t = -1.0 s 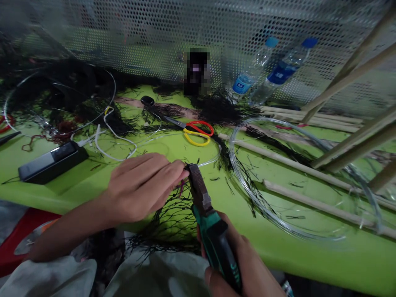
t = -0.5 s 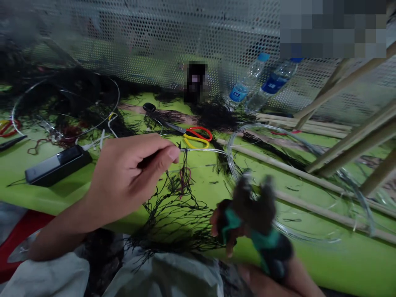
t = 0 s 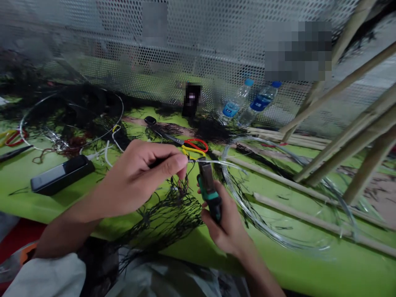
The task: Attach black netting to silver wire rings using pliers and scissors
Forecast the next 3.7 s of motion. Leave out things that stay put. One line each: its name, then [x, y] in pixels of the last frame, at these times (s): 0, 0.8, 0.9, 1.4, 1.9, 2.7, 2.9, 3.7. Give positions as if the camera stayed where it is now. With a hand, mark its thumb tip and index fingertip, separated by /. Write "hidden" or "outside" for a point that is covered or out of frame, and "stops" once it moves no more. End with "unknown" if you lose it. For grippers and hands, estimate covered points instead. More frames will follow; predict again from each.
green-handled pliers: [209, 191] [212, 188] [219, 193] [206, 219] [207, 204] [226, 214] [219, 215] [216, 222]
black netting piece: [168, 219] [169, 209] [170, 213] [165, 219] [174, 214] [166, 212] [164, 212] [156, 213]
silver wire strand: [207, 162] [206, 155] [205, 153] [201, 153] [205, 162] hidden hidden hidden
left hand: [187, 157]/[180, 180] [186, 151]/[180, 170] [185, 156]/[176, 169] [190, 157]/[182, 163] [188, 162]/[186, 171] [186, 165]/[177, 168] unknown
right hand: [204, 208]/[201, 180] [202, 202]/[203, 176] [206, 206]/[205, 181] [206, 257]/[202, 211] [205, 231]/[203, 197] [245, 262]/[218, 221] [240, 262]/[212, 226] [233, 260]/[204, 237]

